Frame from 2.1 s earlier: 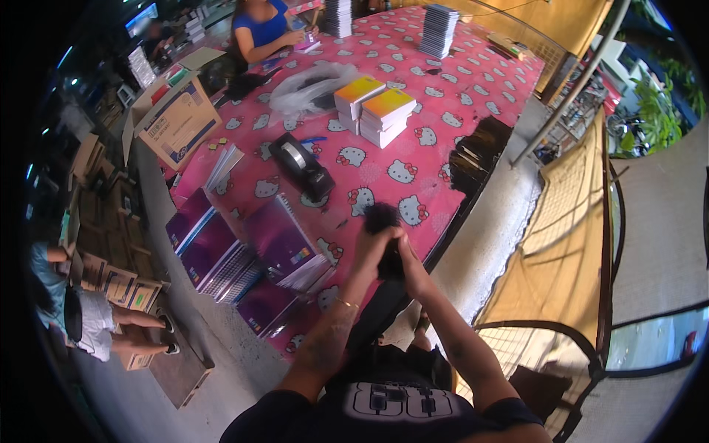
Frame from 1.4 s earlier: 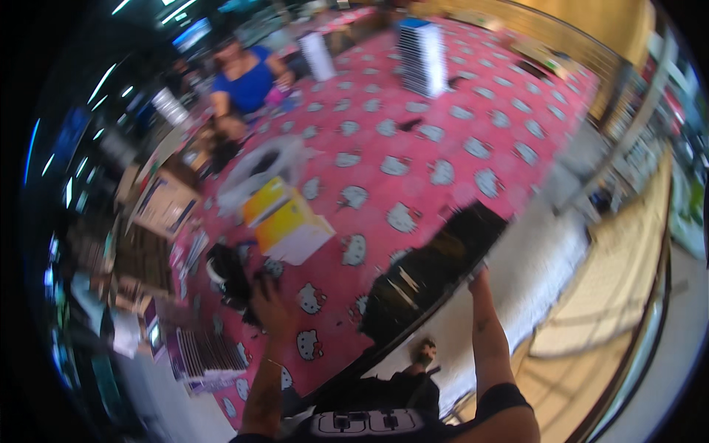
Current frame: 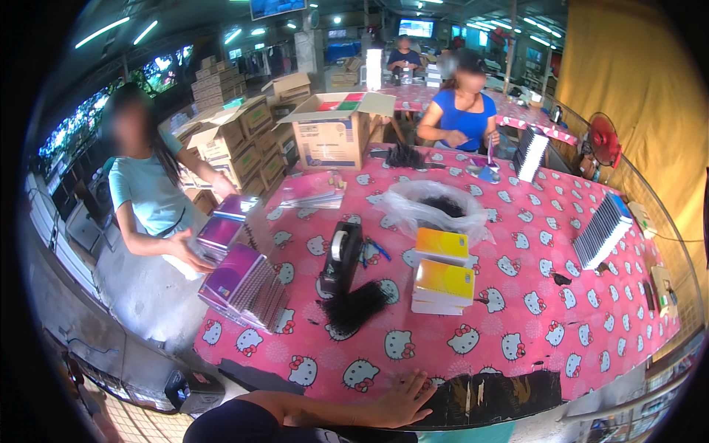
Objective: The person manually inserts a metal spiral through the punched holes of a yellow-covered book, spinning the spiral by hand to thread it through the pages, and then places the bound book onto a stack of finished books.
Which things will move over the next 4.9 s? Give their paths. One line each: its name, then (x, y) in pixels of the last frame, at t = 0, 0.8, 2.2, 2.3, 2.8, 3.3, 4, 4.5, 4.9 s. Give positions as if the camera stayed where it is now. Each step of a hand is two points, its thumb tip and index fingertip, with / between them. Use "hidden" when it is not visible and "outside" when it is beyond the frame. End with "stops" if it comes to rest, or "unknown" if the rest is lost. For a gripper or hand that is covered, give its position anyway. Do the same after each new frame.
yellow-covered notebook: (445, 279) (445, 279) (445, 279) (445, 279) (445, 279) (445, 279) (446, 274) (442, 370) (424, 373)
left hand: (432, 412)/(435, 386) (426, 418)/(430, 392) (421, 403)/(426, 382) (419, 403)/(425, 383) (428, 404)/(430, 383) (457, 346)/(460, 321) (441, 283)/(445, 276) (427, 374)/(436, 364) (371, 308)/(361, 280)
right hand: (474, 358)/(471, 352) (469, 329)/(463, 325) (465, 334)/(475, 313) (484, 330)/(495, 310) (581, 424)/(586, 419) outside/(487, 430) unknown

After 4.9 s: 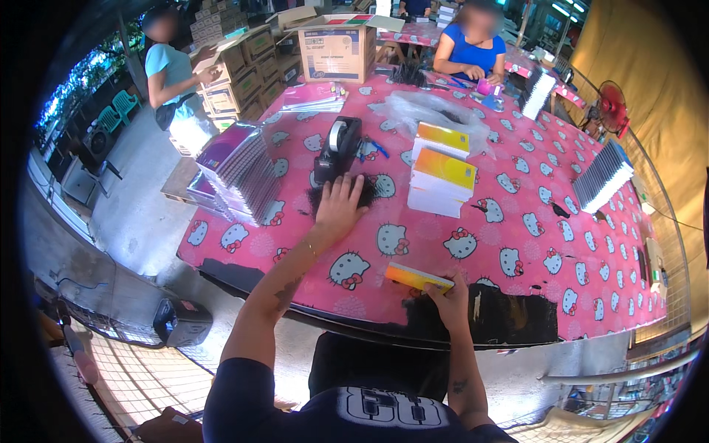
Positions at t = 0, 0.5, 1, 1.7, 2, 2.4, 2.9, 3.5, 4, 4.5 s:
yellow-covered notebook: (419, 278) (412, 290) (409, 294) (412, 297) (409, 298) (408, 298) (407, 300) (401, 304) (405, 305) (411, 307)
black metal spiral: hidden (350, 215) (352, 276) (378, 284) (359, 277) (362, 285) (370, 286) (379, 291) (383, 291) (398, 296)
left hand: (366, 205)/(359, 172) (367, 226)/(367, 203) (362, 282)/(361, 277) (378, 294)/(392, 277) (358, 285)/(364, 264) (365, 294)/(368, 281) (373, 293)/(380, 276) (380, 297)/(383, 283) (399, 327)/(382, 286) (409, 316)/(399, 273)
right hand: (426, 287)/(437, 274) (420, 296)/(424, 287) (419, 301)/(418, 290) (414, 304)/(412, 290) (416, 304)/(414, 293) (417, 305)/(415, 294) (417, 306)/(413, 297) (412, 308)/(408, 299) stops

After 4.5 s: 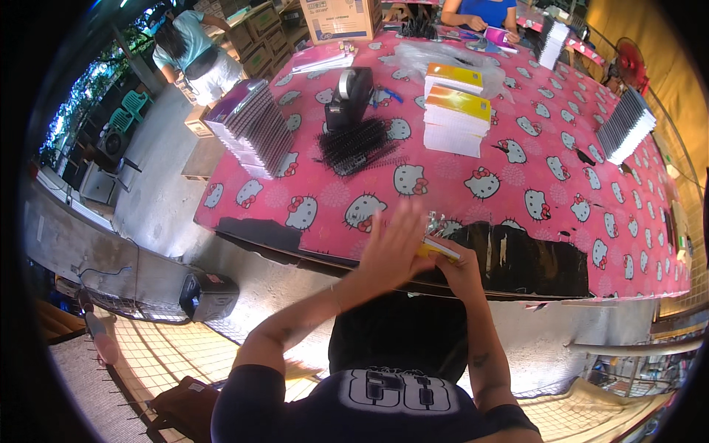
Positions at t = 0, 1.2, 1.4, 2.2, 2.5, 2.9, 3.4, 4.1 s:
yellow-covered notebook: (432, 249) (426, 249) (427, 251) (418, 244) (499, 202) (542, 210) stops
yellow-covered notebook: (459, 103) (459, 103) (459, 103) (459, 103) (459, 103) (456, 103) (452, 246) (447, 241)
black metal spiral: (417, 236) (425, 245) (425, 248) (421, 239) (507, 218) (555, 216) (558, 221) (558, 221)
black metal spiral: hidden hidden hidden hidden hidden hidden (371, 155) (399, 219)
left hand: (430, 262)/(417, 213) (436, 260)/(442, 245) (444, 262)/(447, 246) (435, 262)/(438, 244) (486, 231)/(494, 211) (440, 134)/(450, 118) (385, 163)/(381, 153) (404, 229)/(405, 214)
right hand: (431, 256)/(427, 240) (428, 261)/(429, 248) (431, 265)/(432, 250) (445, 255)/(452, 248) (484, 238)/(503, 221) (534, 214)/(568, 190) (460, 252)/(476, 232) (452, 249)/(452, 235)

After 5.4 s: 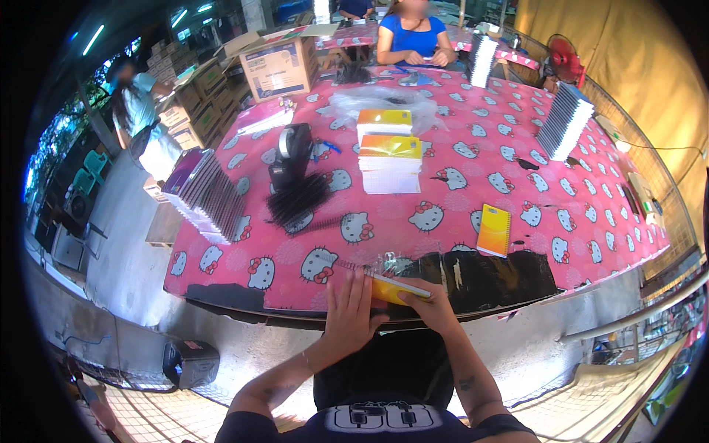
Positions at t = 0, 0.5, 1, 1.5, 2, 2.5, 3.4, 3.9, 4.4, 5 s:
yellow-covered notebook: (397, 291) (400, 292) (393, 289) (393, 291) (396, 287) (394, 288) (393, 289) (390, 287) (394, 287) (488, 231)
black metal spiral: (357, 269) (367, 274) (364, 277) (371, 277) (379, 277) (374, 277) (383, 276) (390, 277) (395, 277) (476, 229)
left hand: (389, 316)/(368, 278) (397, 321)/(377, 279) (404, 321)/(384, 278) (392, 297)/(392, 276) (409, 308)/(391, 266) (415, 313)/(403, 268) (406, 290)/(408, 283) (404, 291)/(405, 280) (403, 293)/(410, 282) (376, 165)/(387, 156)
right hand: (401, 296)/(395, 283) (402, 298)/(396, 281) (397, 297)/(391, 279) (393, 297)/(388, 283) (395, 295)/(391, 281) (397, 298)/(391, 284) (424, 287)/(421, 283) (423, 293)/(421, 288) (421, 286)/(423, 278) (480, 257)/(487, 236)

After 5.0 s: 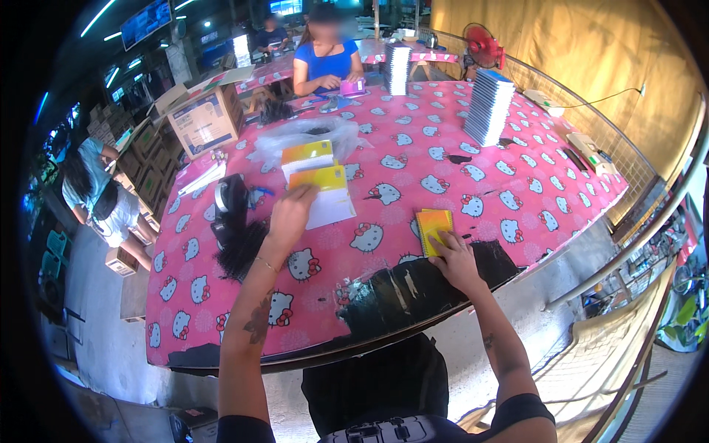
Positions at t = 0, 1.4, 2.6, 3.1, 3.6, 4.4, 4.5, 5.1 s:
yellow-covered notebook: (433, 234) (447, 224) stops
yellow-covered notebook: (318, 178) (359, 298) (355, 303) (356, 304) (358, 312) (359, 305) (358, 316) (363, 309)
black metal spiral: hidden (260, 259) (302, 304) (306, 306) (317, 310) (328, 297) (331, 306) (337, 303)
left hand: (308, 200)/(316, 188) (271, 261)/(267, 253) (302, 305)/(297, 291) (310, 308)/(308, 302) (327, 317)/(326, 301) (365, 348)/(340, 316) (351, 305)/(316, 270) (370, 326)/(349, 295)
right hand: (432, 261)/(433, 239) (375, 301)/(368, 290) (369, 307)/(365, 296) (370, 305)/(361, 295) (371, 312)/(361, 305) (370, 309)/(363, 295) (362, 314)/(354, 300) (365, 313)/(358, 300)

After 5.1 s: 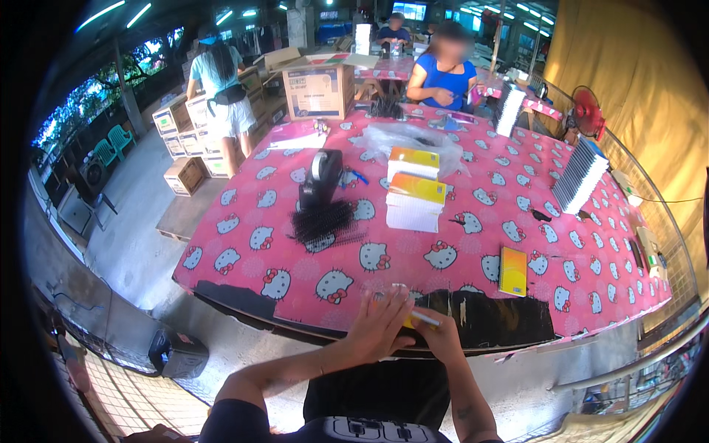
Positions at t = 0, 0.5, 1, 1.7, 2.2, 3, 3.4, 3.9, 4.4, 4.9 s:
yellow-covered notebook: (412, 318) (410, 321) (406, 319) (408, 317) (405, 321) (408, 317) (406, 313) (399, 319) (401, 321) (468, 261)
black metal spiral: (392, 302) (389, 309) (389, 305) (388, 304) (384, 310) (390, 304) (391, 302) (394, 310) (402, 313) (475, 256)
left hand: (412, 335)/(407, 300) (401, 323)/(406, 312) (411, 341)/(406, 305) (419, 345)/(409, 301) (414, 331)/(412, 305) (413, 326)/(419, 312) (413, 318)/(416, 310) (407, 321)/(410, 313) (409, 326)/(412, 318) (469, 284)/(473, 268)
right hand: (411, 322)/(409, 308) (409, 326)/(407, 313) (407, 327)/(404, 313) (405, 326)/(402, 312) (402, 324)/(399, 314) (405, 325)/(405, 316) (404, 321)/(404, 313) (429, 322)/(424, 316) (424, 324)/(428, 320) (455, 315)/(485, 284)

